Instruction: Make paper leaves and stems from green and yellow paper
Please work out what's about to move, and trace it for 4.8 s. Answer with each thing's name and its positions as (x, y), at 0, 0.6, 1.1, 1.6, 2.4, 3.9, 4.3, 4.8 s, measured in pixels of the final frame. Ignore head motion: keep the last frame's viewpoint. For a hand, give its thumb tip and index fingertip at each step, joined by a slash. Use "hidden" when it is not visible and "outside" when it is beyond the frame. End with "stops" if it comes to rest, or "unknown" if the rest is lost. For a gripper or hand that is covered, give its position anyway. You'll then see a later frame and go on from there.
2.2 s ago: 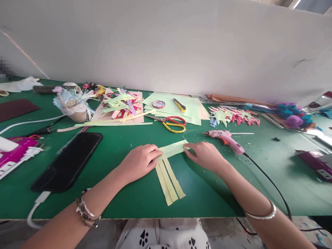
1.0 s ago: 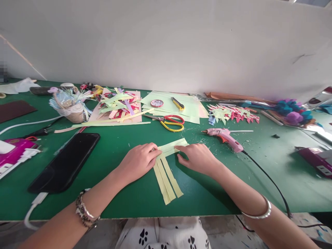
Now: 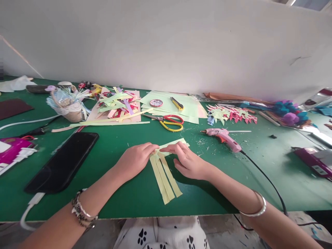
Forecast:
woven green and yellow paper strips: (163, 160) (163, 159) (163, 159) (163, 159) (162, 158) (159, 145) (155, 150) (151, 153)
left hand: (152, 151)/(158, 150) (151, 151)/(158, 150) (151, 150)/(157, 150) (152, 151)/(158, 150) (158, 155)/(154, 150) (150, 152)/(149, 135) (156, 158)/(156, 155) (152, 164)/(153, 159)
right hand: (178, 160)/(164, 152) (184, 156)/(172, 147) (188, 153)/(177, 142) (189, 152)/(176, 140) (188, 145)/(180, 136) (163, 137)/(160, 142) (156, 138)/(158, 143) (164, 126)/(171, 136)

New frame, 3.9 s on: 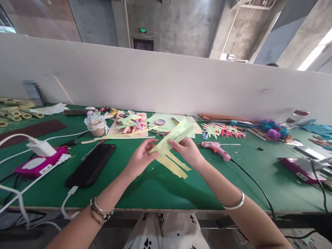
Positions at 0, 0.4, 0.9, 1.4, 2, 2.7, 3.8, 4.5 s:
woven green and yellow paper strips: (166, 147) (163, 151) (160, 154) (153, 154) (141, 148) (146, 129) (159, 129) (161, 133)
scissors with red and yellow handles: (163, 132) (163, 132) (163, 132) (163, 132) (168, 137) (186, 125) (181, 148) (180, 150)
left hand: (160, 150)/(159, 142) (163, 157)/(163, 158) (161, 160)/(161, 161) (151, 158)/(152, 159) (142, 149)/(139, 149) (147, 129)/(146, 128) (154, 134)/(153, 131) (157, 135)/(158, 135)
right hand: (168, 140)/(166, 146) (165, 141)/(165, 147) (169, 134)/(174, 143) (185, 118)/(182, 125) (167, 137)/(169, 135) (181, 126)/(185, 133) (179, 153)/(184, 150) (177, 154)/(184, 154)

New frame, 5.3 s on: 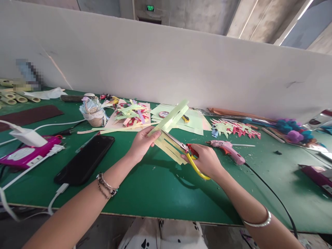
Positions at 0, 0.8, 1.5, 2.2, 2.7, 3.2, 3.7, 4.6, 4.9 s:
woven green and yellow paper strips: (165, 130) (165, 130) (164, 131) (158, 130) (156, 126) (157, 123) (158, 123) stops
scissors with red and yellow handles: (187, 151) (188, 152) (189, 152) (198, 141) (187, 149) (186, 152) stops
left hand: (162, 132)/(163, 131) (162, 132)/(161, 133) (161, 133)/(161, 134) (156, 129)/(156, 130) (157, 131)/(157, 130) (159, 129)/(158, 128) (161, 132)/(160, 134) stops
right hand: (181, 155)/(194, 157) (183, 155)/(198, 157) (182, 157)/(197, 159) (191, 145)/(203, 151) (180, 158)/(189, 154) (180, 156)/(188, 151) (180, 155)/(187, 152) (179, 156)/(192, 159) (181, 155)/(190, 154)

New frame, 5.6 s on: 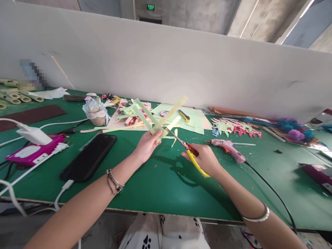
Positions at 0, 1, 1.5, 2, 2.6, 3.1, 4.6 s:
woven green and yellow paper strips: (157, 124) (151, 124) (176, 152) (177, 153) (176, 138) (164, 109) (155, 109)
scissors with red and yellow handles: (188, 150) (210, 137) (201, 133) (200, 135) (211, 131) (194, 140) (188, 144)
left hand: (163, 130)/(162, 132) (151, 121)/(141, 129) (177, 150)/(163, 156) (165, 145)/(166, 141) (176, 146)/(177, 147) (163, 114)/(163, 116) (158, 117)/(157, 116)
right hand: (182, 153)/(196, 157) (200, 140)/(207, 147) (180, 143)/(189, 143) (183, 145)/(191, 146) (188, 132)/(195, 136) (187, 146)/(195, 149) (183, 153)/(196, 155)

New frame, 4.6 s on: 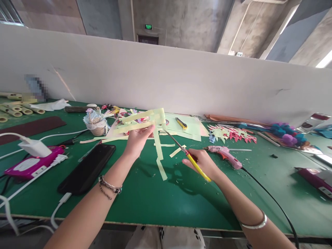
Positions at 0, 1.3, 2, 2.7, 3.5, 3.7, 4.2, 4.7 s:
woven green and yellow paper strips: (153, 120) (155, 125) (151, 123) (179, 158) (182, 156) (182, 156) (159, 125) (157, 122)
scissors with red and yellow handles: (186, 152) (187, 158) (186, 156) (197, 148) (202, 146) (202, 146) (188, 151) (186, 156)
left hand: (156, 127)/(155, 126) (160, 130)/(160, 137) (156, 128)/(154, 137) (177, 150)/(175, 154) (180, 150)/(179, 149) (183, 154)/(181, 156) (156, 128)/(154, 134) (154, 127)/(153, 132)
right hand: (181, 161)/(194, 162) (181, 167)/(193, 165) (181, 164)/(195, 164) (187, 149)/(188, 154) (186, 150)/(190, 155) (186, 151)/(189, 154) (180, 160)/(187, 162) (180, 162)/(191, 162)

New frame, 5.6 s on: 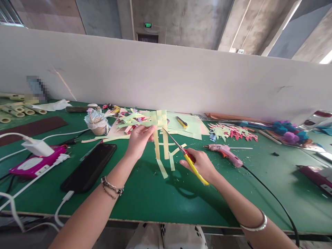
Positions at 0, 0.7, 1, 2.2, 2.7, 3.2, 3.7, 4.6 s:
scissors with red and yellow handles: (186, 155) (186, 155) (187, 155) (185, 157) (186, 157) (187, 156) (186, 155) (195, 167)
left hand: (156, 127)/(154, 132) (156, 128)/(156, 130) (156, 127)/(156, 129) (159, 130)/(159, 139) (156, 126)/(161, 130) (156, 126)/(158, 134) (154, 124)/(155, 132) (146, 130)/(150, 135)
right hand: (180, 161)/(192, 162) (180, 161)/(193, 162) (179, 161)/(194, 162) (180, 165)/(190, 165) (180, 164)/(191, 166) (181, 163)/(193, 165) (182, 161)/(194, 165) (196, 169)/(204, 174)

